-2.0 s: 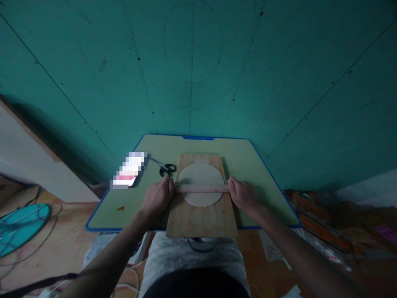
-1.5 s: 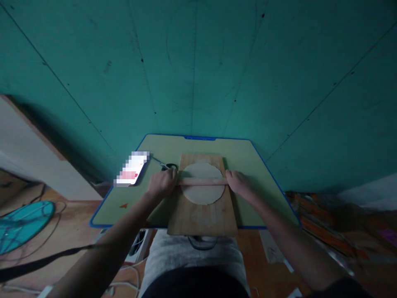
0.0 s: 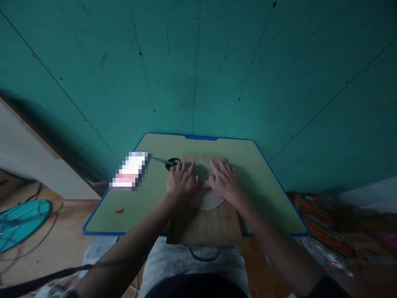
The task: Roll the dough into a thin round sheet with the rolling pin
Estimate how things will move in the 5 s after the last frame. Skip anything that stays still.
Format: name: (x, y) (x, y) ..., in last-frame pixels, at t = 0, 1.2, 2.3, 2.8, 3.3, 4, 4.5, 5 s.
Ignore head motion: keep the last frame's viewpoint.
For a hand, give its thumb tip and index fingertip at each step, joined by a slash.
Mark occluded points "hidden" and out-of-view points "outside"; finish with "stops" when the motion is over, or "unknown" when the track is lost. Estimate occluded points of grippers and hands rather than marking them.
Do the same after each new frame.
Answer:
wooden rolling pin: (203, 185) (203, 173) (202, 171) (202, 172) (201, 168) (201, 170) (201, 164) (202, 168)
left hand: (196, 174)/(194, 165) (197, 158)/(193, 155) (197, 160)/(192, 159) (197, 162)/(192, 160) (198, 157)/(193, 153) (194, 162)/(193, 160) (198, 148)/(195, 146) (198, 160)/(195, 159)
right hand: (213, 174)/(211, 160) (213, 156)/(211, 152) (206, 161)/(207, 159) (204, 163)/(206, 160) (205, 158)/(205, 156) (207, 164)/(206, 161) (205, 150)/(204, 149) (206, 161)/(206, 159)

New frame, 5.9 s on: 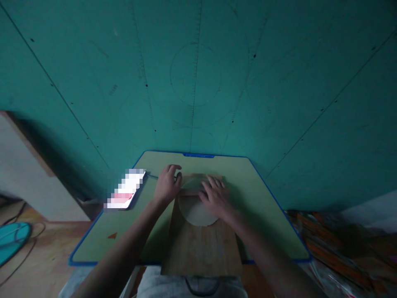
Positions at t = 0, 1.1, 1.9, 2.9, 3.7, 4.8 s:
wooden rolling pin: (195, 191) (194, 179) (197, 177) (213, 162) (235, 184) (233, 183)
left hand: (179, 174)/(183, 170) (187, 161)/(186, 163) (195, 165)/(193, 165) (186, 170)/(190, 169) (179, 185)/(181, 183) (193, 178)/(190, 179)
right hand: (200, 191)/(201, 182) (198, 163)/(197, 161) (202, 167)/(201, 168) (214, 169)/(215, 172) (230, 179)/(231, 183) (228, 179)/(230, 184)

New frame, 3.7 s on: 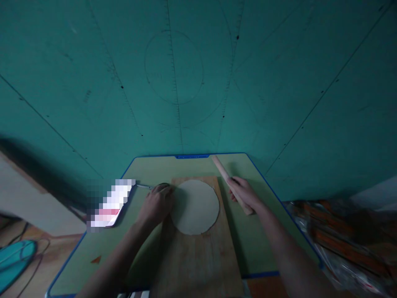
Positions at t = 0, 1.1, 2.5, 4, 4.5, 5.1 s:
round sheet of dough: (194, 206) (192, 204) (196, 228) stops
left hand: (171, 193)/(174, 189) (187, 183)/(184, 184) (185, 195)/(187, 194) (206, 243)/(201, 213) outside/(226, 247) (166, 261)/(174, 252)

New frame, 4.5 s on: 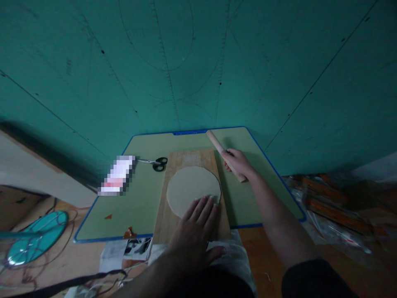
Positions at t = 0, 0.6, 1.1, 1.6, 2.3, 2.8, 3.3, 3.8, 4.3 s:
left hand: (225, 254)/(219, 207) (164, 216)/(172, 211) (196, 213)/(199, 197) (212, 211)/(214, 191) (212, 211)/(209, 188) (206, 214)/(199, 190) (203, 209)/(201, 193) (191, 170)/(190, 174) (194, 169)/(189, 169)

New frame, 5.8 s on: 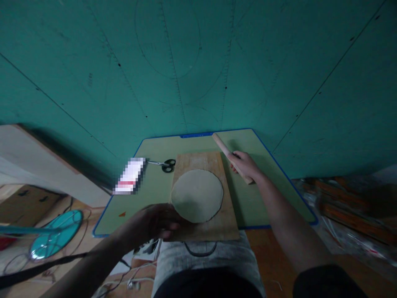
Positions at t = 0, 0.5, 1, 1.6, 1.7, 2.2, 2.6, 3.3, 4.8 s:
wooden rolling pin: (232, 158) (232, 159) (232, 158) (232, 159) (232, 159) (231, 159) (232, 159) (232, 159) (203, 192)
left hand: (170, 209)/(177, 212) (213, 206)/(214, 182) (220, 196)/(214, 175) (201, 205)/(200, 187) (198, 205)/(199, 191) (198, 174)/(198, 175) (198, 171)/(198, 174) (184, 169)/(188, 169) (188, 180)/(184, 167)
right hand: (227, 155)/(228, 160) (227, 155)/(229, 160) (227, 156)/(229, 160) (227, 156)/(229, 161) (227, 156)/(229, 161) (226, 156)/(229, 160) (227, 156)/(228, 160) (226, 156)/(229, 161) (211, 173)/(209, 164)

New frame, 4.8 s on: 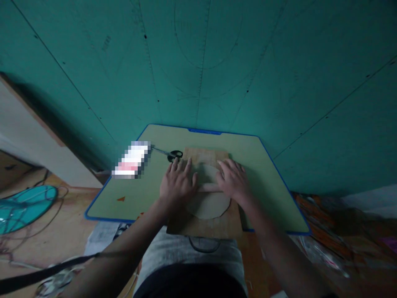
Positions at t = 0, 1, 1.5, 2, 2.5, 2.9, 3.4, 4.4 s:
wooden rolling pin: (207, 188) (205, 186) (207, 169) (206, 177) (204, 178) (205, 170) (205, 167) (205, 164)
round sheet of dough: (207, 191) (204, 187) (205, 187) (205, 183) (204, 184) (206, 186) (205, 188) (205, 190)
left hand: (195, 174)/(192, 160) (195, 173)/(191, 174) (196, 148)/(194, 147) (199, 167)/(192, 166) (194, 168)/(191, 168) (198, 156)/(193, 153) (198, 150)/(195, 149) (197, 147)/(194, 146)
right hand: (218, 170)/(217, 161) (212, 180)/(215, 173) (217, 150)/(215, 151) (216, 167)/(216, 167) (213, 169)/(216, 167) (213, 156)/(214, 155) (214, 150)/(212, 149) (213, 146)/(211, 147)

